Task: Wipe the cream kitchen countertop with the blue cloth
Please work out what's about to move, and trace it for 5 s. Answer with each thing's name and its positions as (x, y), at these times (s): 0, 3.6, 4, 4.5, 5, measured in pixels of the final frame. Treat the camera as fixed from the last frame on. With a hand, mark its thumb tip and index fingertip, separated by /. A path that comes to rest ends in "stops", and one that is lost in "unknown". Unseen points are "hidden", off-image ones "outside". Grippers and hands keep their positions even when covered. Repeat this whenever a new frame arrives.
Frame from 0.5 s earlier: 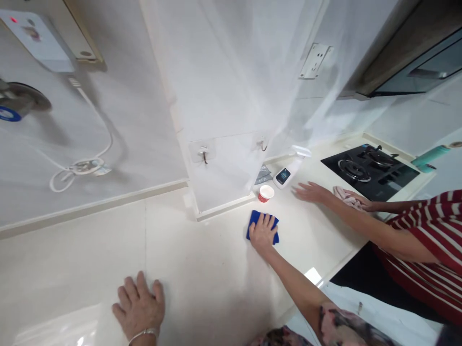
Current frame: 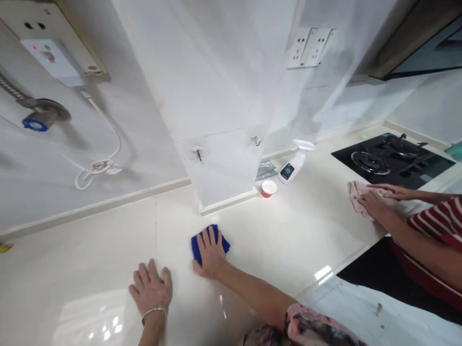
blue cloth: (209, 245) (202, 244) (207, 258) (212, 257) (213, 253)
left hand: (163, 269)/(150, 262) (122, 339)/(103, 334) (121, 340)/(103, 335) (133, 327)/(126, 316) (204, 253)/(198, 252)
right hand: (192, 262)/(198, 236) (207, 245)/(200, 232) (207, 273)/(195, 259) (232, 263)/(224, 250) (247, 273)/(236, 268)

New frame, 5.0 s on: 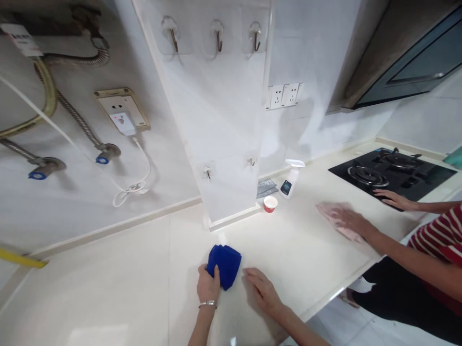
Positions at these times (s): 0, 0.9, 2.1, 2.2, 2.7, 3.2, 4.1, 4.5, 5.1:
blue cloth: (224, 265) (181, 268) (195, 210) (195, 209) (194, 222) (195, 233) (194, 212) (197, 225) (219, 276)
left hand: (215, 265)/(209, 265) (197, 273)/(187, 261) (202, 213)/(202, 207) (202, 213)/(201, 206) (202, 226)/(200, 220) (204, 237)/(199, 227) (204, 208)/(203, 204) (207, 226)/(205, 218) (229, 295)/(236, 273)
right hand: (256, 285)/(245, 278) (256, 286)/(244, 276) (256, 287)/(244, 274) (256, 285)/(244, 273) (255, 286)/(243, 273) (256, 287)/(243, 275) (253, 279)/(243, 268) (256, 286)/(244, 273) (257, 287)/(245, 276)

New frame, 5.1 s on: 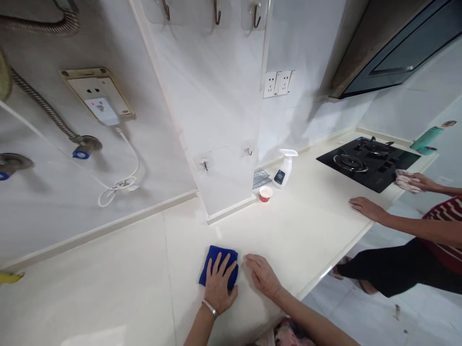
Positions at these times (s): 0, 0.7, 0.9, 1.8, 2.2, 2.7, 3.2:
blue cloth: (219, 268) (227, 272) (246, 252) (252, 218) (218, 234) (219, 258) (249, 221)
left hand: (231, 284)/(236, 263) (212, 275)/(213, 263) (217, 256)/(216, 245) (171, 269)/(160, 265) stops
right hand: (257, 274)/(245, 264) (239, 258)/(237, 258) (259, 245)/(257, 240) (243, 218)/(253, 208) (204, 244)/(213, 225) (217, 281)/(208, 256) (253, 225)/(252, 216)

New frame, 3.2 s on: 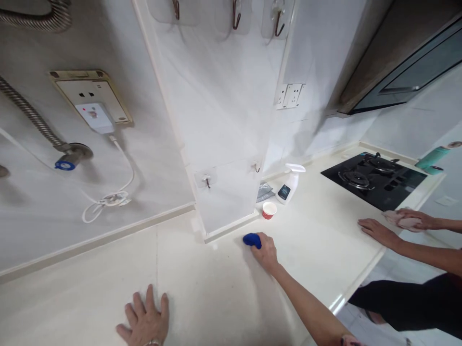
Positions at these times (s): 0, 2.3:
right hand: (256, 246)/(255, 235) (293, 305)/(283, 294)

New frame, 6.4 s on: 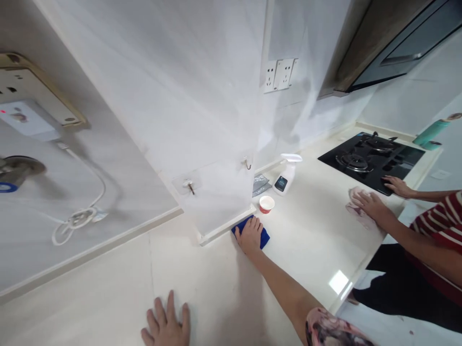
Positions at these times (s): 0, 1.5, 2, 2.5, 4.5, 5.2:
blue cloth: (250, 233) (278, 304) (277, 308) hidden (183, 233) (182, 259)
right hand: (238, 228)/(250, 219) (266, 331)/(263, 286) (266, 331)/(263, 285) unknown

